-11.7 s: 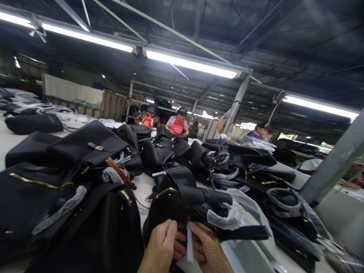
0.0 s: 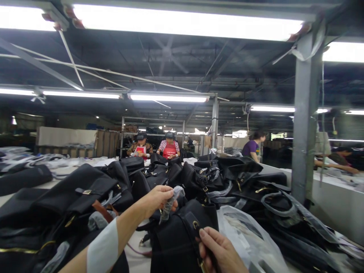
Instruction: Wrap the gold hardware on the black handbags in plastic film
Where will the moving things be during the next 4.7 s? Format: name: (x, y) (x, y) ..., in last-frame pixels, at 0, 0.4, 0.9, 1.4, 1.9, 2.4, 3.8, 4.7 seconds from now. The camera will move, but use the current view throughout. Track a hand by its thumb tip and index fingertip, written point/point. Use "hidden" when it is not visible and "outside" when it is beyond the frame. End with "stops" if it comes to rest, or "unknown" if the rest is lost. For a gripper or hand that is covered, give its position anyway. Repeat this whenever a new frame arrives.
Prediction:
black handbag with gold hardware: (181, 237) (180, 249) (180, 240) (176, 236) (184, 246) (177, 250) (175, 255) (175, 258)
left hand: (179, 192)/(176, 199) (178, 195)/(176, 198) (180, 196)/(181, 200) (172, 188)/(174, 192) (181, 209)/(187, 205) (177, 217)/(183, 219) (177, 229)/(172, 220) (180, 236)/(175, 233)
right hand: (199, 228)/(200, 247) (202, 225)/(198, 227) (177, 202)/(180, 212) (170, 205)/(174, 211) (186, 198)/(184, 211) (180, 212)/(180, 225) (176, 227)/(182, 231) (180, 235)/(178, 231)

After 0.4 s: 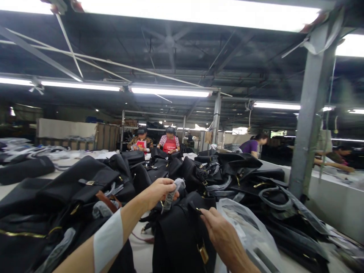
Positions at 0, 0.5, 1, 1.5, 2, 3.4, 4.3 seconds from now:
black handbag with gold hardware: (182, 237) (182, 228) (178, 225) (186, 234) (180, 237) (177, 242) (177, 244)
left hand: (180, 187)/(178, 190) (183, 188)/(183, 192) (174, 180)/(176, 184) (184, 200)/(190, 196) (180, 207)/(185, 210) (179, 218)/(174, 210) (182, 225)/(177, 222)
right hand: (202, 216)/(199, 217) (179, 194)/(181, 203) (173, 196)/(176, 202) (189, 190)/(186, 202) (183, 203)/(183, 215) (179, 217)/(184, 220) (183, 224)/(180, 220)

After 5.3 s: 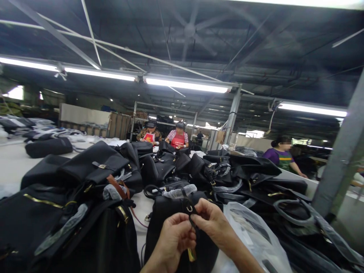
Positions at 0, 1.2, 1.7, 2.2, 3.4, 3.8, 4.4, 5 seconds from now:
black handbag with gold hardware: (183, 234) (181, 228) (179, 224) (176, 223) (175, 223) (183, 227) (190, 223) (190, 231)
left hand: (195, 223)/(191, 222) (188, 212)/(186, 222) (188, 217)/(182, 221) (184, 214)/(176, 222) unknown
right hand: (193, 216)/(198, 219) (193, 221)/(188, 223) (194, 212)/(188, 216) (191, 207)/(189, 213) (189, 199)/(189, 204) (189, 204)/(190, 220) (204, 216)/(204, 229) (197, 233)/(190, 246)

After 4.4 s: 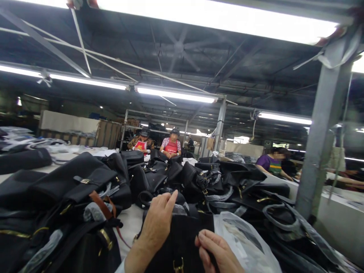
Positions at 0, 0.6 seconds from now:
black handbag with gold hardware: (181, 243) (181, 252)
left hand: (166, 209)/(178, 196) (180, 218)/(186, 218)
right hand: (195, 233)/(196, 248) (188, 254)/(181, 271)

